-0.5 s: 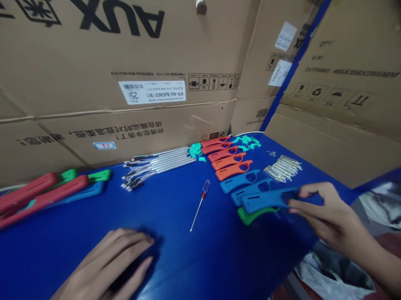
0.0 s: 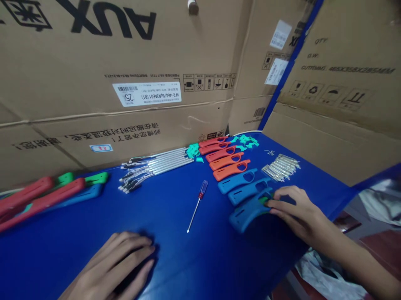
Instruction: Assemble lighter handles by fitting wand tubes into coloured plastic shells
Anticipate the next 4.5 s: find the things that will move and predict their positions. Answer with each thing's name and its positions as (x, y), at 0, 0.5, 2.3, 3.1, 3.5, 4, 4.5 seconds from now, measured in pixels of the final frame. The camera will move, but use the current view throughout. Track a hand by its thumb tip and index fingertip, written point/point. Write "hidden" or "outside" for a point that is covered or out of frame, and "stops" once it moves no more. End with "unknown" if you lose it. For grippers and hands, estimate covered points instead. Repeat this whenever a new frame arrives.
blue plastic handle shell: (252, 212) (256, 226) (259, 206) stops
green plastic handle shell: (264, 201) (264, 201) (270, 233) (272, 227) stops
red lighter body shell: (22, 197) (22, 197) (22, 197) outside (142, 257) (146, 269) (131, 287)
metal wand tube with wires: hidden hidden hidden hidden hidden (38, 238) (102, 207)
teal plastic collar: hidden hidden hidden outside outside (54, 268) (109, 242)
left hand: (148, 266)/(155, 253) (144, 266)/(151, 258) (139, 270)/(147, 261) (65, 216)/(67, 203) (126, 263)/(143, 236) (116, 250)/(126, 238) (131, 255)/(141, 234)
right hand: (275, 210)/(265, 206) (281, 227)/(269, 221) (284, 239)/(277, 230) (178, 256)/(174, 241) (155, 257)/(148, 238) outside/(160, 292) outside/(140, 294)

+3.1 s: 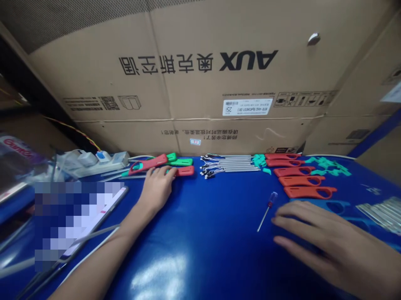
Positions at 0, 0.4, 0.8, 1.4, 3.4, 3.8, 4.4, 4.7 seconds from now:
red lighter body shell: (149, 164) (246, 220) (252, 226) (251, 230) hidden outside (345, 252) (263, 247)
metal wand tube with wires: (112, 178) (182, 195) (197, 184) (220, 180) hidden (336, 206) (269, 168) (233, 173)
teal plastic collar: (125, 174) (198, 203) (210, 203) (225, 204) hidden (264, 173) hidden hidden
left hand: (177, 177)/(178, 170) (225, 222)/(233, 210) (210, 211)/(219, 207) (228, 219)/(229, 209) unknown
right hand: (275, 236)/(264, 224) (242, 230)/(233, 214) (242, 253)/(249, 256) (239, 270)/(233, 248) unknown

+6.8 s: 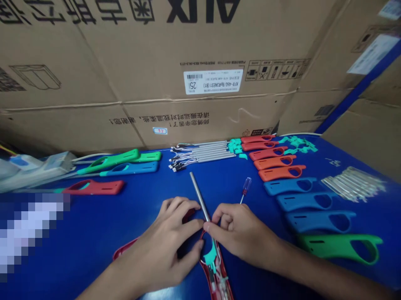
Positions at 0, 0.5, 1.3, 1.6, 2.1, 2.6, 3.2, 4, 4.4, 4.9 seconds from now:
red lighter body shell: (216, 271) (207, 266) (197, 274) (201, 276) (195, 261) (202, 256) (204, 255) (201, 260) (204, 261) (204, 261)
metal wand tube with wires: (199, 196) (210, 187) (221, 179) (225, 179) (233, 173) (242, 163) (286, 140) (272, 150) (260, 159) (242, 176)
teal plastic trigger: (211, 256) (205, 252) (201, 241) (196, 227) (202, 220) (206, 219) (203, 223) (215, 238) (224, 245) (224, 245)
clear gas reservoir: (222, 288) (208, 288) (201, 291) (211, 288) (204, 276) (213, 262) (228, 215) (223, 208) (212, 222) (225, 241)
left hand: (199, 236)/(207, 234) (198, 230)/(207, 231) (200, 245)/(200, 244) (202, 234)/(198, 243) (208, 250)/(208, 218) (209, 262)/(209, 221) (198, 225)/(199, 226) (207, 242)/(218, 236) (215, 238)/(216, 220) (228, 261)/(216, 237)
right hand: (206, 223)/(213, 230) (214, 221)/(215, 215) (215, 215)/(219, 214) (213, 209)/(215, 211) (217, 199)/(222, 203) (220, 192)/(228, 195) (248, 164)/(256, 168) (245, 164)/(252, 168) (239, 174)/(244, 179) (225, 185)/(228, 193)

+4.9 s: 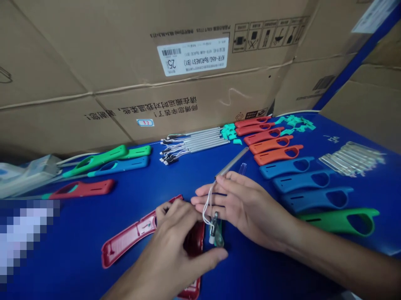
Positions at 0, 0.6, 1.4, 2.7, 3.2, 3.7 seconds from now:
metal wand tube with wires: (232, 163) (228, 170) (231, 180) (228, 175) (197, 161) (193, 151)
clear gas reservoir: (216, 232) (185, 221) (189, 235) (166, 193) (178, 216) (183, 217)
left hand: (222, 250)/(210, 228) (184, 229)/(191, 227) (181, 242)/(189, 247) (173, 195)/(168, 202) (181, 217)/(175, 228) (184, 221)/(178, 229)
right hand: (214, 175)/(218, 183) (204, 194)/(205, 207) (207, 233)/(211, 247) (235, 186)/(219, 189) (197, 160)/(191, 163) (193, 150)/(188, 150)

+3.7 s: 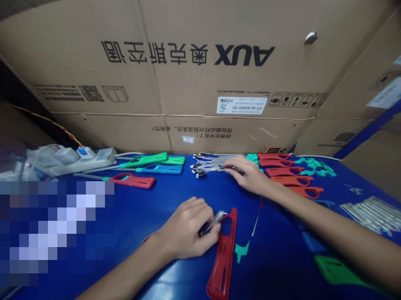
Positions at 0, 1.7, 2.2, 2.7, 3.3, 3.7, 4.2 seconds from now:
red lighter body shell: (224, 254) (228, 238) hidden hidden (216, 232) stops
red lighter cover shell: (148, 238) (148, 238) (148, 238) (148, 238) (148, 238) (148, 238) (156, 223)
metal wand tube with wires: (226, 170) (234, 173) stops
teal plastic trigger: (241, 250) (241, 250) (241, 250) (241, 250) (241, 250) (270, 173) (306, 160)
clear gas reservoir: (213, 223) (392, 221) (393, 209) (394, 203) hidden hidden hidden
left hand: (216, 225)/(210, 231) (222, 241)/(233, 219) unknown
right hand: (227, 169)/(222, 168) outside/(400, 219) outside outside (260, 240)/(251, 234) (275, 179)/(272, 178) (310, 158)/(309, 163)

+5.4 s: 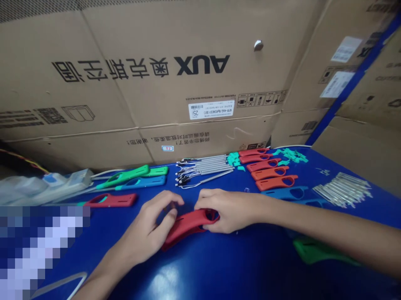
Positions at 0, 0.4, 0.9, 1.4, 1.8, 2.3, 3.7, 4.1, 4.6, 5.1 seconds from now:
red lighter body shell: (188, 231) (190, 230) (196, 227) (195, 225) (196, 221) (197, 219) (203, 219) (206, 220) (252, 151) (246, 152)
red lighter cover shell: (189, 223) (190, 224) (196, 222) (196, 220) (197, 217) (198, 215) (203, 215) (206, 217) (252, 149) (246, 150)
left hand: (174, 204)/(181, 204) (191, 239)/(184, 227) (195, 234)/(192, 226) (188, 230)/(190, 223) (188, 228)/(192, 219) (189, 224)/(191, 216) (188, 220)/(199, 215) (194, 224)/(201, 211) (195, 223)/(201, 203) (171, 204)/(153, 189)
right hand: (208, 235)/(198, 217) (198, 247)/(197, 220) (208, 239)/(209, 221) (212, 233)/(209, 219) (211, 232)/(209, 216) (213, 231)/(212, 216) (212, 236)/(206, 213) (221, 214)/(216, 215) (255, 147)/(255, 145) (251, 152)/(251, 153)

